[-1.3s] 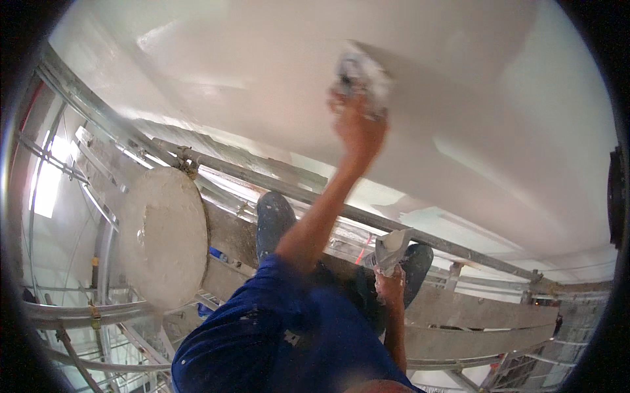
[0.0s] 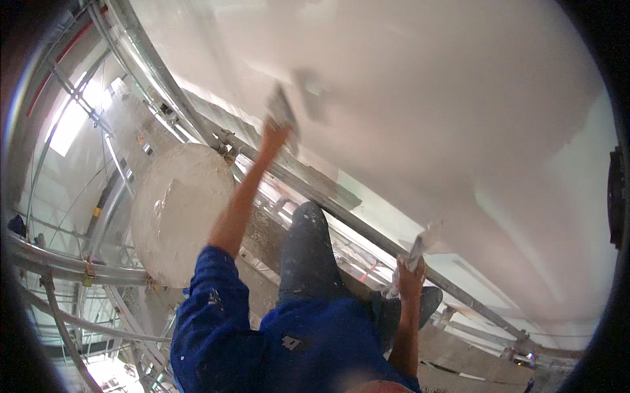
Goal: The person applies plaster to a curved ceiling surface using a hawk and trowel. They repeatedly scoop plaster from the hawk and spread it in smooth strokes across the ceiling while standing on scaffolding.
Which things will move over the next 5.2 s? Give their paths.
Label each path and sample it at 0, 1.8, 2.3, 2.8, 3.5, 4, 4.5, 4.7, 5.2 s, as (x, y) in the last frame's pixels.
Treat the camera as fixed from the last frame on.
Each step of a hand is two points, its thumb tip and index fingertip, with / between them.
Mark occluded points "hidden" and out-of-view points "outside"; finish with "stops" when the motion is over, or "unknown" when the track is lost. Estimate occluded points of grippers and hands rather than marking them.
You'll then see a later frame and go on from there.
rectangular metal plastering trowel: (283, 113) (399, 258) (185, 215) (166, 203) (164, 201) (177, 235) (155, 232) (175, 244) (174, 248)
wide putty knife: (418, 248) (405, 267) (398, 267) (394, 265) (396, 261) (367, 239) (236, 232) (227, 223) (274, 223)
left hand: (293, 128)/(289, 120) (380, 271)/(393, 259) (182, 229)/(181, 220) (159, 219)/(164, 210) (165, 219)/(162, 210) (176, 241)/(177, 236) (159, 251)/(162, 244) (184, 256)/(184, 245) (179, 253)/(178, 249)
right hand: (396, 269)/(404, 257) (388, 289)/(395, 280) (380, 282)/(388, 281) (376, 279)/(387, 280) (389, 290)/(384, 280) (363, 272)/(356, 259) (256, 247)/(252, 243) (240, 248)/(236, 242) (279, 246)/(273, 240)

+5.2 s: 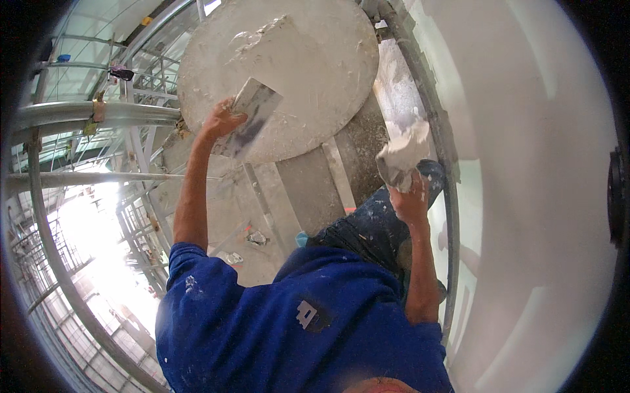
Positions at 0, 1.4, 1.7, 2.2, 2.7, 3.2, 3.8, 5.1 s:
rectangular metal plastering trowel: (249, 117) (290, 130) (290, 130) (282, 133) (300, 137) (474, 321) (513, 305) hidden
wide putty knife: (402, 162) (422, 212) (430, 225) (445, 229) (464, 218) (502, 247) (479, 230) (444, 255)
left hand: (248, 119)/(246, 111) (360, 81)/(358, 74) (382, 116)/(383, 114) (264, 135)/(254, 122) (280, 129)/(278, 124) (446, 262)/(453, 257) (490, 243)/(494, 234) unknown
right hand: (389, 190)/(388, 180) (402, 236)/(403, 228) (409, 245)/(411, 236) (412, 250)/(419, 236) (433, 237)/(440, 227) (464, 259)/(482, 258) (463, 262)/(473, 253) (419, 267)/(428, 265)

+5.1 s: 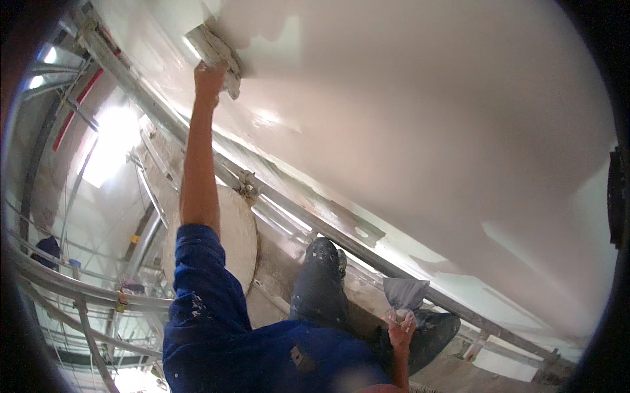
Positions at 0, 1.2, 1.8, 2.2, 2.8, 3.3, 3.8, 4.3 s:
rectangular metal plastering trowel: (214, 57) (413, 391) (280, 264) (175, 101) (196, 57) outside hidden (341, 291)
wide putty knife: (405, 295) (456, 283) (345, 233) (363, 256) (406, 287) (417, 298) (446, 319) (426, 285)
left hand: (227, 61)/(221, 55) (401, 356)/(433, 353) (273, 242)/(289, 235) (184, 99)/(186, 96) (208, 60)/(206, 53) (364, 51)/(336, 23) (570, 284)/(588, 260) (340, 276)/(361, 263)
right hand: (393, 320)/(393, 313) (424, 321)/(436, 311) (356, 254)/(350, 238) (363, 276)/(368, 265) (392, 313)/(391, 305) (399, 320)/(400, 313) (423, 337)/(427, 329) (406, 307)/(414, 298)

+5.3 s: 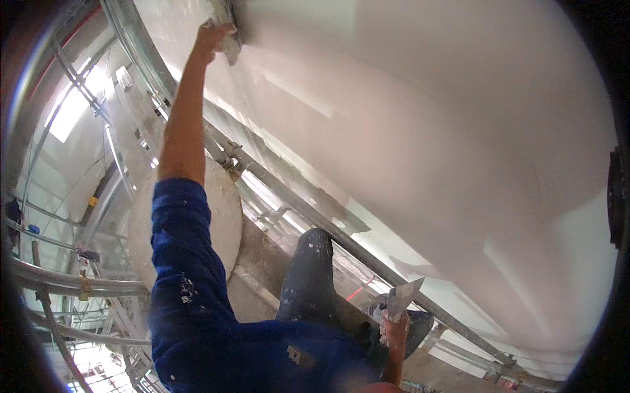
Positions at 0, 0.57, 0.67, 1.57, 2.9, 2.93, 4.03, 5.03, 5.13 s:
rectangular metal plastering trowel: (224, 28) (467, 91) (522, 147) (408, 309) (341, 52) (323, 45) (318, 234) (224, 26) (233, 31)
wide putty knife: (403, 298) (404, 306) (407, 310) (418, 295) (405, 295) (403, 293) (365, 232) (409, 302) (410, 303)
left hand: (235, 27)/(232, 21) (460, 131)/(450, 105) (504, 182)/(504, 158) (395, 315)/(426, 311) (338, 70)/(365, 66) (321, 60)/(347, 56) (324, 259)/(327, 257) (230, 28)/(228, 22) (241, 32)/(238, 26)
right hand: (384, 315)/(392, 313) (384, 322)/(395, 316) (386, 325)/(399, 320) (406, 318)/(415, 310) (382, 308)/(385, 309) (380, 307)/(385, 307) (350, 263)/(351, 252) (390, 314)/(391, 314) (387, 315)/(392, 314)

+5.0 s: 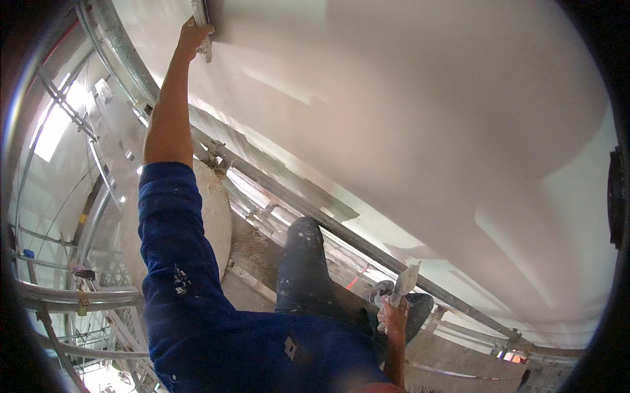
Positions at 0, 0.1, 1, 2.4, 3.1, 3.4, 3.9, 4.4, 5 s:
rectangular metal plastering trowel: (203, 26) (211, 30) (533, 224) (208, 20) (532, 138) (558, 227) (407, 289) (345, 238) (361, 272)
wide putty knife: (406, 282) (407, 283) (412, 302) (395, 275) (401, 290) (417, 300) (406, 277) (433, 275) (390, 242)
left hand: (209, 27)/(207, 21) (220, 30)/(217, 24) (520, 248)/(529, 224) (218, 15)/(214, 10) (528, 179)/(530, 137) (545, 247)/(548, 221) (402, 300)/(412, 287) (330, 236)/(334, 233) (340, 259)/(351, 248)
right hand: (389, 296)/(389, 296) (385, 298)/(390, 297) (389, 315)/(395, 310) (374, 296)/(381, 289) (378, 308)/(384, 305) (385, 321)/(397, 311) (384, 297)/(391, 287) (407, 287)/(423, 281) (376, 265)/(391, 243)

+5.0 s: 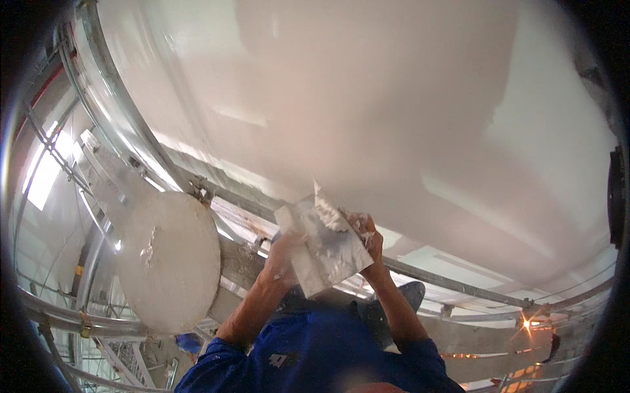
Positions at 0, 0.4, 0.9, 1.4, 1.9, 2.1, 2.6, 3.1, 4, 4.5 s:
rectangular metal plastering trowel: (323, 244) (256, 197) (148, 43) (161, 35) (233, 4) outside (530, 121) (437, 244) (520, 105) (351, 29)
wide putty knife: (346, 218) (317, 238) (344, 268) (355, 269) (363, 273) (366, 272) (385, 274) (410, 251) (391, 257) (369, 257)
left hand: (302, 233)/(311, 225) (228, 198)/(242, 190) (148, 36)/(145, 37) (161, 23)/(157, 24) outside outside (528, 121)/(534, 108) (439, 263)/(455, 247) (503, 114)/(522, 121) (353, 43)/(377, 30)
right hand: (340, 242)/(348, 218) (332, 255)/(336, 249) (345, 288)/(343, 282) (353, 292)/(350, 285) (356, 296)/(354, 286) (356, 297)/(355, 286) (368, 298)/(374, 286) (401, 277)/(401, 267) (371, 282)/(372, 273) (358, 286)/(355, 276)

